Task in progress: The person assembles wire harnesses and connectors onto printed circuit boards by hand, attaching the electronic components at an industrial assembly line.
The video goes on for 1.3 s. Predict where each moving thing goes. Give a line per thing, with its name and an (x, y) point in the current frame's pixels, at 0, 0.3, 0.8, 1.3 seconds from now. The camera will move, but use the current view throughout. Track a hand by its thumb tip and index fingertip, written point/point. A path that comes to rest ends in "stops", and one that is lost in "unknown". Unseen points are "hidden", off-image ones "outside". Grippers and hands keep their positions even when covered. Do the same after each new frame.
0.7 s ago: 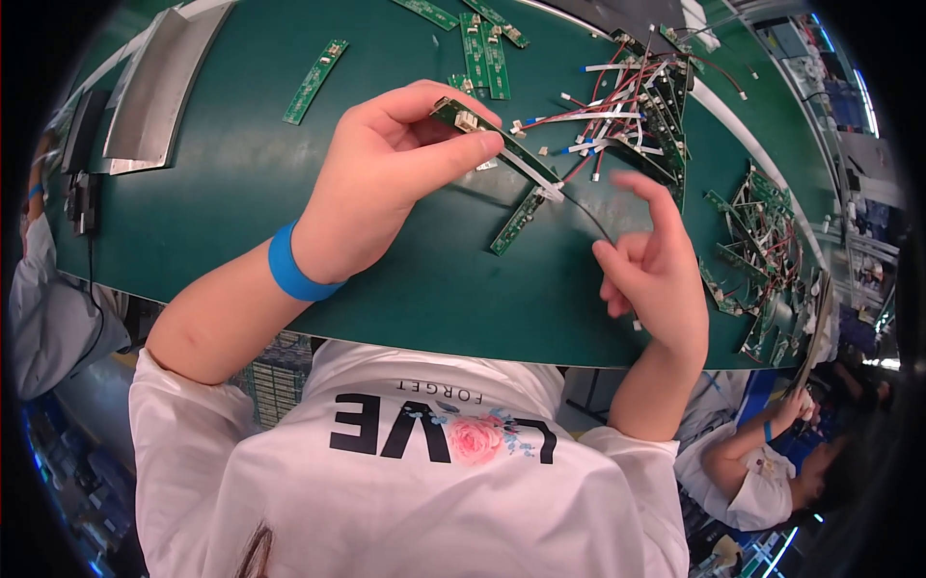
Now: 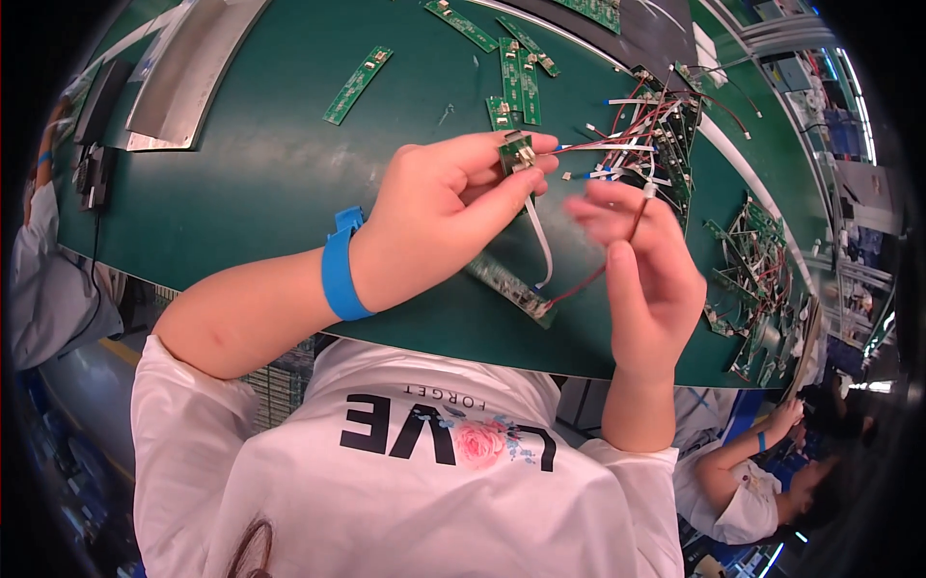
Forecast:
narrow green circuit board with white sockets: (517, 153) (532, 175) (550, 209) (560, 227)
green circuit board with red-black wire and ribbon cable: (511, 289) (531, 263) hidden hidden
left hand: (520, 175)/(539, 134) (515, 196)/(550, 135) (504, 224)/(567, 163) (517, 254)/(587, 195)
right hand: (610, 234)/(597, 211) (555, 213)/(554, 196) (539, 223)/(562, 217) (551, 249)/(564, 244)

